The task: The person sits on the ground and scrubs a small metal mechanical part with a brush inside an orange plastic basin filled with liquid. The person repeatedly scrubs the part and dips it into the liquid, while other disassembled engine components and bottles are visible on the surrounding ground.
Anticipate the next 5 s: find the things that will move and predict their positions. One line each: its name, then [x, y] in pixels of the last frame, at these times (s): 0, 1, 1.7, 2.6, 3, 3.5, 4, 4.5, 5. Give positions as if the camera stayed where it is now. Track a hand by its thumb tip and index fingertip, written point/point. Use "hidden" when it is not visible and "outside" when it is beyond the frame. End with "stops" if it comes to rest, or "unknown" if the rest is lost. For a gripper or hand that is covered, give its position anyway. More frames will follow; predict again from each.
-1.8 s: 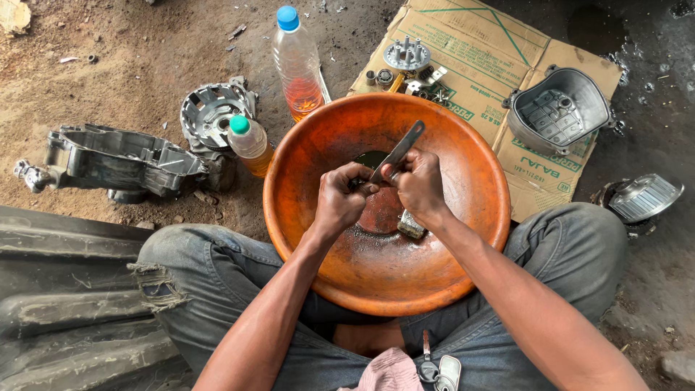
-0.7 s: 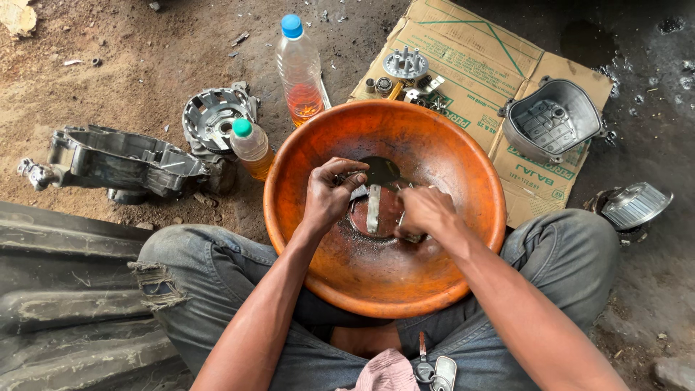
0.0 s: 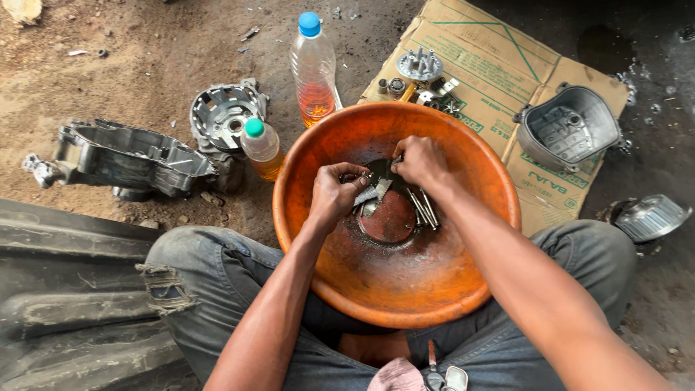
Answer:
small scrubbing brush: [396, 165] [399, 189] [383, 204] [407, 189] [410, 192] [415, 196] [420, 200] [425, 169] [404, 160]
bunch of small metal bolts: [349, 178] [375, 196] [369, 198] [359, 189] [346, 190] [349, 191] [371, 200] [364, 187] [359, 184]
left hand: [367, 180]/[367, 175] [379, 204]/[377, 196] [377, 208]/[383, 207] [364, 191]/[364, 172] [350, 163]/[354, 166] [343, 156]/[353, 168] [373, 166]/[387, 179] [379, 175]/[387, 175] [374, 172]/[376, 173]
right hand: [395, 170]/[398, 161] [383, 195]/[390, 180] [385, 202]/[375, 190] [398, 196]/[401, 179] [437, 203]/[423, 197] [433, 213]/[418, 210] [408, 186]/[399, 186] [408, 180]/[405, 149] [407, 167]/[402, 148]

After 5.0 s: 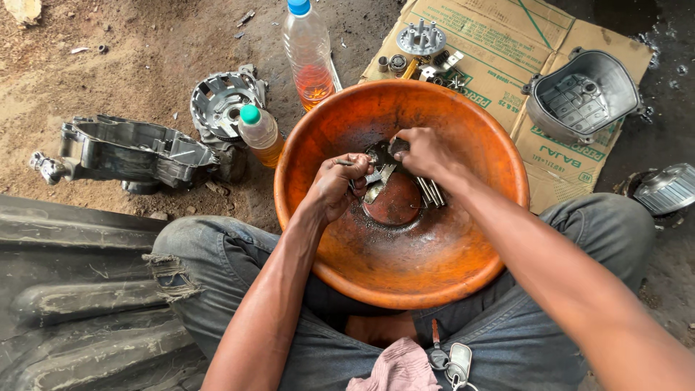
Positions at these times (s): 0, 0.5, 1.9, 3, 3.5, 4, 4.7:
flat metal scraper blade: [379, 184] [379, 184] [379, 184] [379, 184] [388, 192] [388, 192] [413, 142]
small scrubbing brush: [399, 148] [393, 171] [404, 180] [424, 205] stops
bunch of small metal bolts: [352, 174] [359, 167] [367, 169] [332, 172] [334, 171] [345, 175] [358, 179]
left hand: [367, 161]/[368, 162] [375, 163]/[378, 174] [376, 174]/[378, 176] [350, 160]/[345, 156] [351, 160]/[352, 156] [359, 164]/[358, 167] [375, 168]/[374, 171]
right hand: [403, 155]/[397, 136] [389, 178]/[383, 165] [390, 176]/[390, 172] [418, 190]/[398, 183] [410, 191]/[401, 185] [409, 196]/[399, 191] [390, 155]/[391, 154]

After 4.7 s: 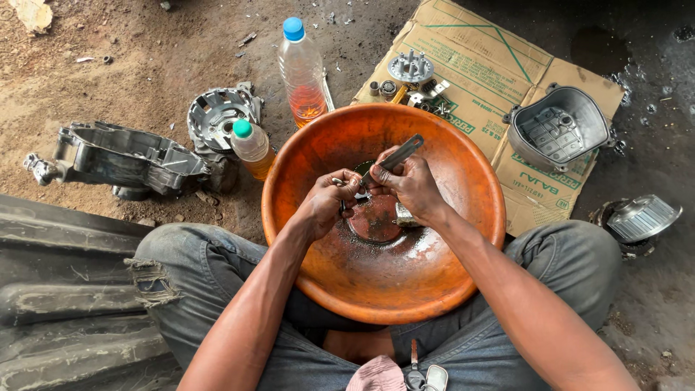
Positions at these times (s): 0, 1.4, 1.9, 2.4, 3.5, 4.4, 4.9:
flat metal scraper blade: [396, 157] [399, 160] [371, 218] stops
small scrubbing brush: [407, 215] [407, 215] [385, 191] [367, 173] stops
bunch of small metal bolts: [342, 191] [337, 185] [319, 182] [315, 181] [342, 190] [352, 194] [355, 195]
left hand: [360, 182]/[358, 184] [353, 177]/[352, 178] [329, 158]/[332, 169] [333, 166]/[330, 166] [362, 177]/[360, 179] [362, 182]/[360, 184] [358, 186]/[358, 190]
right hand: [374, 169]/[375, 168] [377, 175]/[376, 183] [362, 199]/[361, 179] [368, 180]/[376, 162] [364, 172]/[362, 174] [367, 176]/[365, 178] [363, 175]/[362, 181]

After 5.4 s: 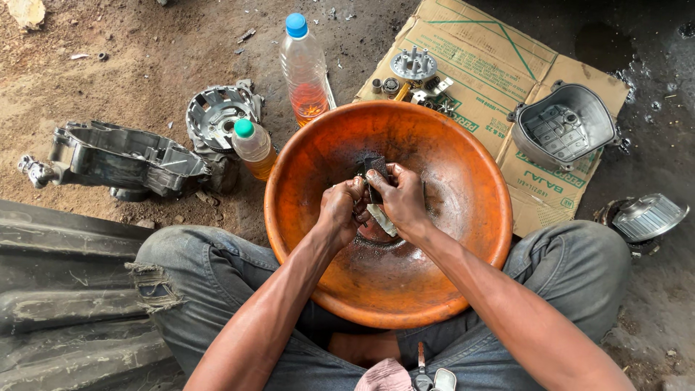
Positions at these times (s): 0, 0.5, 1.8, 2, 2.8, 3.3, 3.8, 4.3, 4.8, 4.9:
small scrubbing brush: [376, 171] [376, 174] [378, 179] [377, 178] [380, 181] [381, 178] [391, 188] [382, 191] stops
bunch of small metal bolts: [358, 197] [358, 199] [354, 190] [352, 189] [359, 192] [360, 194] [349, 183] stops
right hand: [370, 175]/[369, 177] [370, 176]/[370, 182] [374, 180]/[372, 184] [374, 177]/[375, 181] [378, 182]/[383, 166] [380, 171]/[382, 173] [394, 166]/[380, 167] [381, 178]/[375, 174] [377, 179]/[379, 179] [376, 177]/[379, 178]

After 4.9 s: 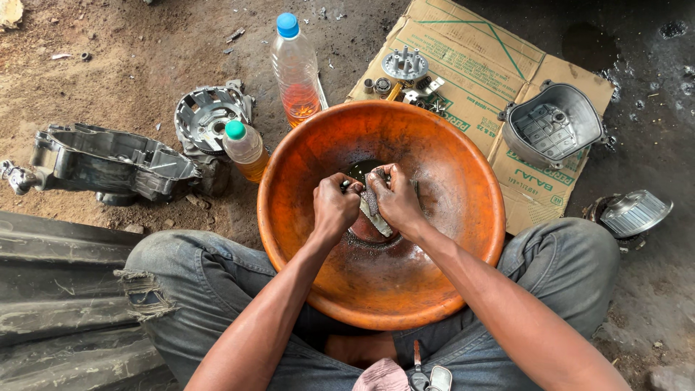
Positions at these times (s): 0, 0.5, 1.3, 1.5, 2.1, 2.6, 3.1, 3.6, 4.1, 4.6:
right hand: [371, 176]/[373, 177] [373, 174]/[377, 174] [375, 175]/[379, 175] [376, 176]/[381, 176] [379, 173]/[380, 168] [386, 188]/[365, 180] [387, 187]/[365, 191] [375, 193]/[362, 188] [386, 189]/[369, 183] [381, 185]/[366, 189]

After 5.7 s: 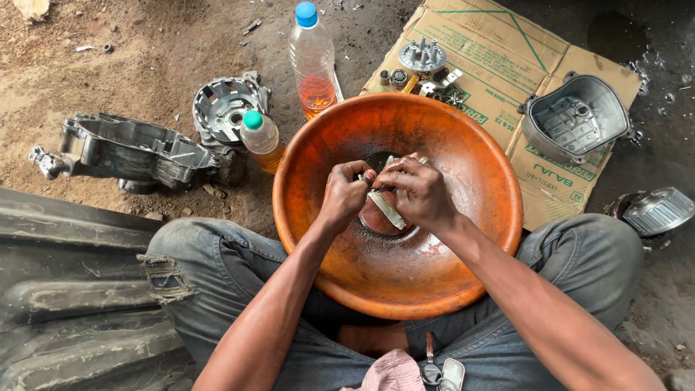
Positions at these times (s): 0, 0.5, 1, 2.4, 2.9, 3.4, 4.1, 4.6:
small scrubbing brush: [390, 168] [389, 169] [390, 170] [395, 177] [394, 166] [400, 168] [392, 168] [404, 163]
bunch of small metal bolts: [362, 177] [364, 179] [368, 179] [363, 177] [366, 180] [358, 174] [359, 194] [355, 178]
right hand: [404, 182]/[380, 179] [402, 178]/[380, 176] [404, 184]/[383, 178] [404, 176]/[388, 167] [396, 180]/[385, 184] [400, 166]/[391, 159] [390, 166]/[382, 157] [407, 161]/[393, 154]

